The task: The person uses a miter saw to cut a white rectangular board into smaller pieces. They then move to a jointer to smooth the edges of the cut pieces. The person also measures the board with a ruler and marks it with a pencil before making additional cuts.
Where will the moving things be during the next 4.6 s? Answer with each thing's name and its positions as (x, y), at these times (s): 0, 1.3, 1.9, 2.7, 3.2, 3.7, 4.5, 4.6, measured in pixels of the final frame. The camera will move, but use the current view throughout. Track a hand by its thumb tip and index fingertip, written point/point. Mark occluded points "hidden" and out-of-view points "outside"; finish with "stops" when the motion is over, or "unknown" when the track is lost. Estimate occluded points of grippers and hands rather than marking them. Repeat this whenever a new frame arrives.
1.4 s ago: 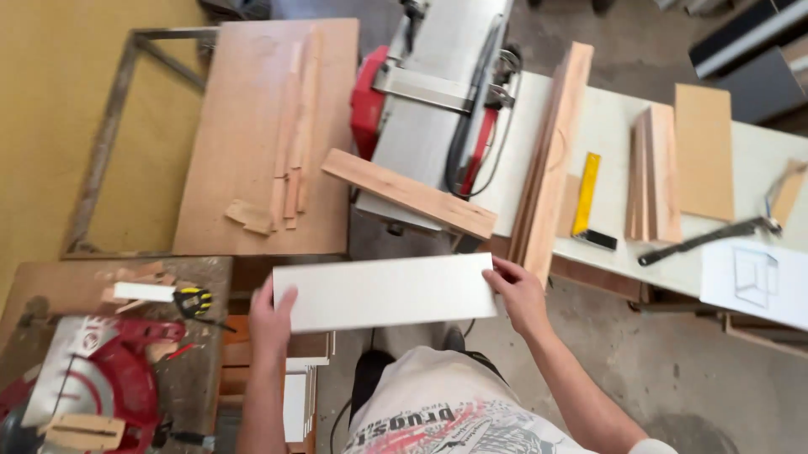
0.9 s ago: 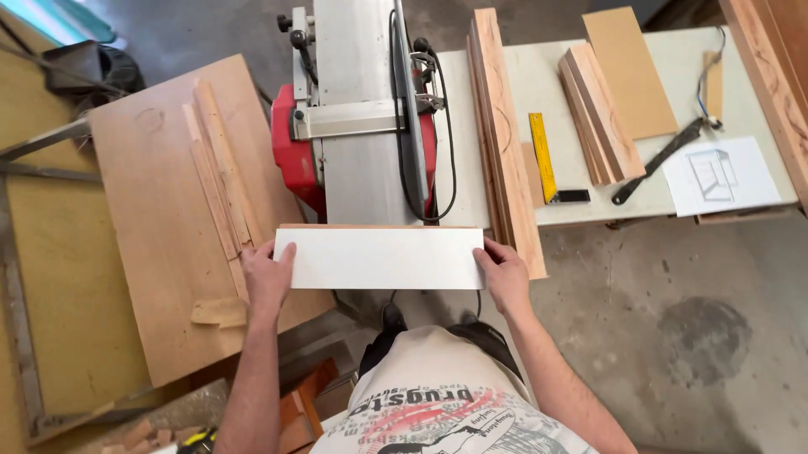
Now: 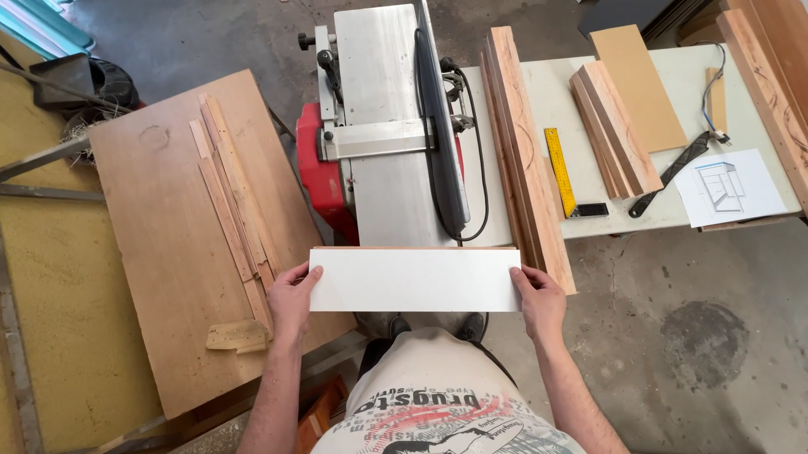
short white board: (414, 280) (416, 262) (415, 261) (415, 263) (415, 262) (404, 294) outside outside
left hand: (324, 271)/(309, 264) (329, 257)/(315, 250) (327, 268)/(314, 266) (325, 270)/(314, 267) (323, 271)/(312, 266) (296, 331)/(284, 319) outside outside
right hand: (513, 270)/(520, 269) (514, 258)/(525, 253) (507, 266)/(521, 264) (508, 267)/(519, 266) (511, 268)/(521, 265) (507, 279)/(495, 260) outside outside

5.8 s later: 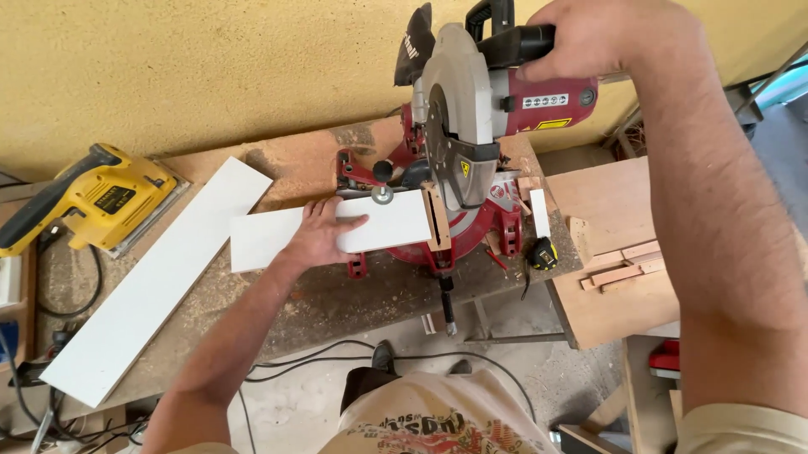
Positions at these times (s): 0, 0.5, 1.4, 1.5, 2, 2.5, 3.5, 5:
red miter saw: (457, 139) (466, 181) (470, 200) (470, 201) (470, 198) (471, 192) (473, 192) (465, 193)
left hand: (358, 264)/(368, 219) (364, 257)/(368, 217) (379, 251)/(380, 219) (382, 252)/(384, 218) (383, 252)/(390, 215) stops
right hand: (523, 77)/(537, 55) (513, 224)/(530, 200) (499, 263)/(511, 243) (499, 262)/(511, 243) (498, 261)/(514, 242) (512, 232)/(527, 213) (513, 234)/(537, 220) (508, 249)/(527, 237)

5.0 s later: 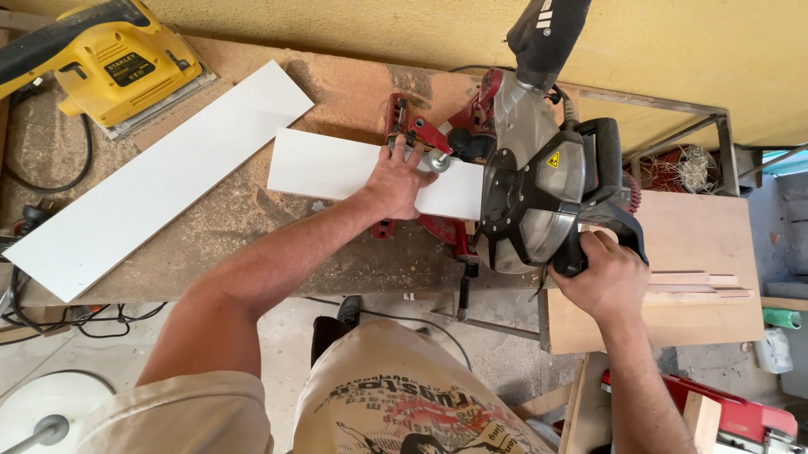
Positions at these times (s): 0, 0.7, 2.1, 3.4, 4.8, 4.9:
short white board: (376, 175) (377, 174) (381, 173) (396, 331) outside outside
red miter saw: (528, 187) (520, 188) (506, 131) stops
left hand: (413, 217)/(434, 179) (414, 218)/(434, 180) (401, 213)/(427, 170) (387, 368)/(371, 321) outside outside/(225, 448)
right hand: (555, 257)/(581, 252) (540, 265)/(571, 254) (449, 202)/(461, 176) (541, 305)/(505, 308) outside outside

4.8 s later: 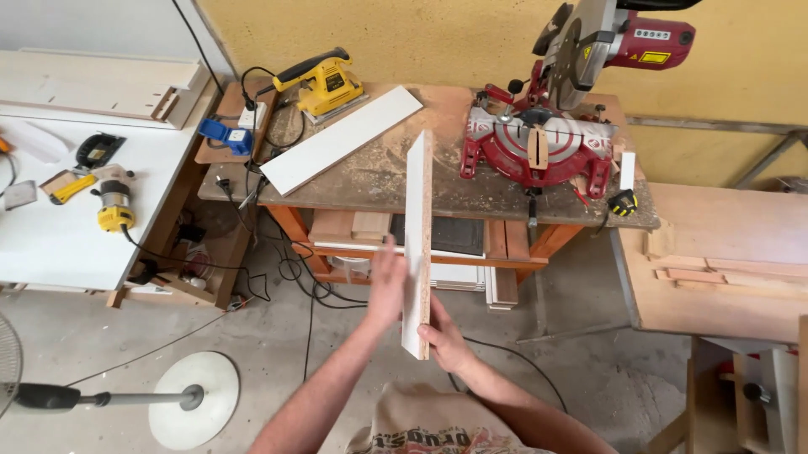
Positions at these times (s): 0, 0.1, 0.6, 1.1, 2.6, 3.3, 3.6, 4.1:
short white board: (418, 243) (411, 248) (442, 264) (613, 289) outside outside stops
left hand: (400, 255)/(384, 232) (378, 246)/(372, 219) (433, 253)/(444, 252) (611, 296)/(595, 278) outside outside (772, 274)/(743, 270) (531, 271)/(513, 246)
right hand: (411, 325)/(421, 282) (403, 330)/(414, 288) (445, 357)/(456, 314) (599, 350)/(603, 367) outside outside (803, 321)/(762, 313) (589, 277)/(570, 279)

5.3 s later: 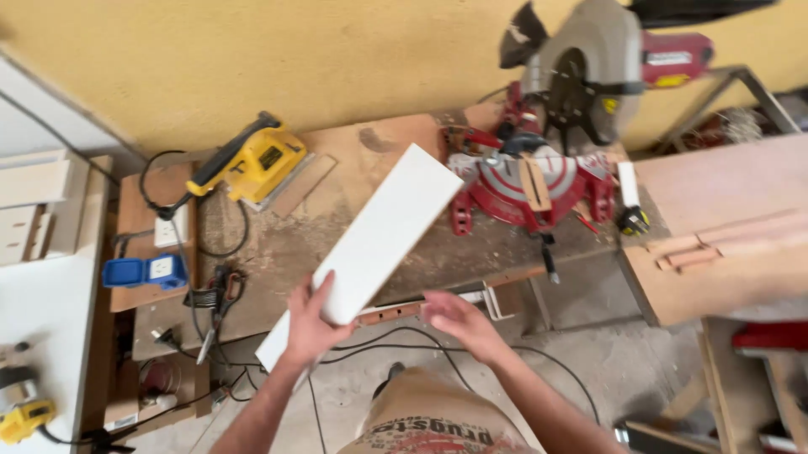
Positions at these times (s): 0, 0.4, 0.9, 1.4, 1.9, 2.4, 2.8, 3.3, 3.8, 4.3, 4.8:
long white board: (364, 256) (561, 319) (733, 416) (750, 442) (725, 408) (720, 387) (648, 386) (703, 408) (772, 450) (686, 382) (710, 418)
left hand: (356, 324)/(330, 271) (489, 369)/(463, 299) (553, 361)/(498, 319) (579, 436)/(582, 423) (557, 419)/(555, 398) (550, 387)/(547, 361) (642, 391)/(633, 351) outside outside/(678, 446) (656, 375)/(651, 349) (621, 339)/(621, 321)
right hand: (433, 316)/(428, 296) (529, 334)/(538, 360) (733, 427)/(726, 423) (742, 365)/(748, 377) (745, 346)/(746, 355) (718, 356)/(689, 359) (624, 352)/(631, 362) (665, 375)/(644, 373) (708, 395)/(683, 402) (700, 380)/(697, 393) (710, 452)/outside

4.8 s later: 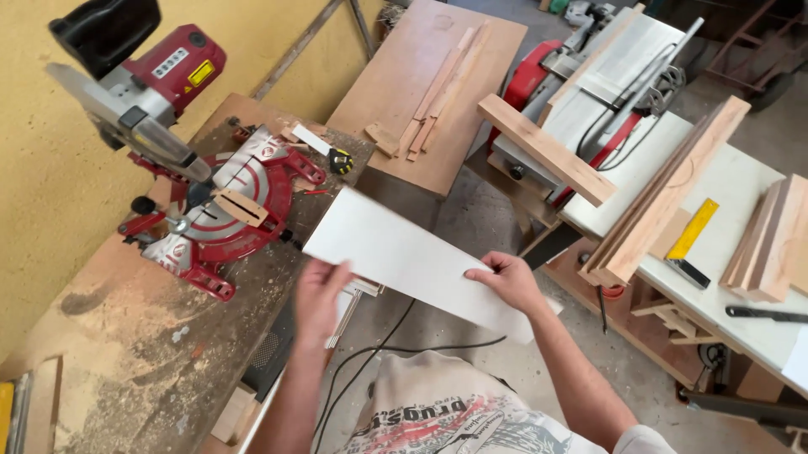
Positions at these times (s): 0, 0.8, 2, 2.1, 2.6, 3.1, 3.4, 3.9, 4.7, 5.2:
long white board: (423, 265) (461, 287) (533, 238) (529, 239) (511, 220) (541, 218) (585, 185) (605, 139) (606, 110) (615, 102)
left hand: (347, 269)/(340, 256) (321, 293)/(336, 300) (410, 333)/(422, 329) (407, 334)/(419, 330) (419, 343)/(422, 320) (454, 337)/(447, 309) (489, 301)/(475, 280) (510, 250)/(505, 242) (538, 204)/(533, 198) (540, 200)/(535, 193)
right hand: (465, 273)/(477, 272) (424, 283)/(457, 271) (548, 208)/(511, 200) (536, 209)/(503, 201) (533, 186)/(507, 192) (564, 187)/(550, 189) (620, 149)/(598, 150) (635, 96)/(630, 112) (628, 73)/(619, 91) (637, 68)/(623, 88)

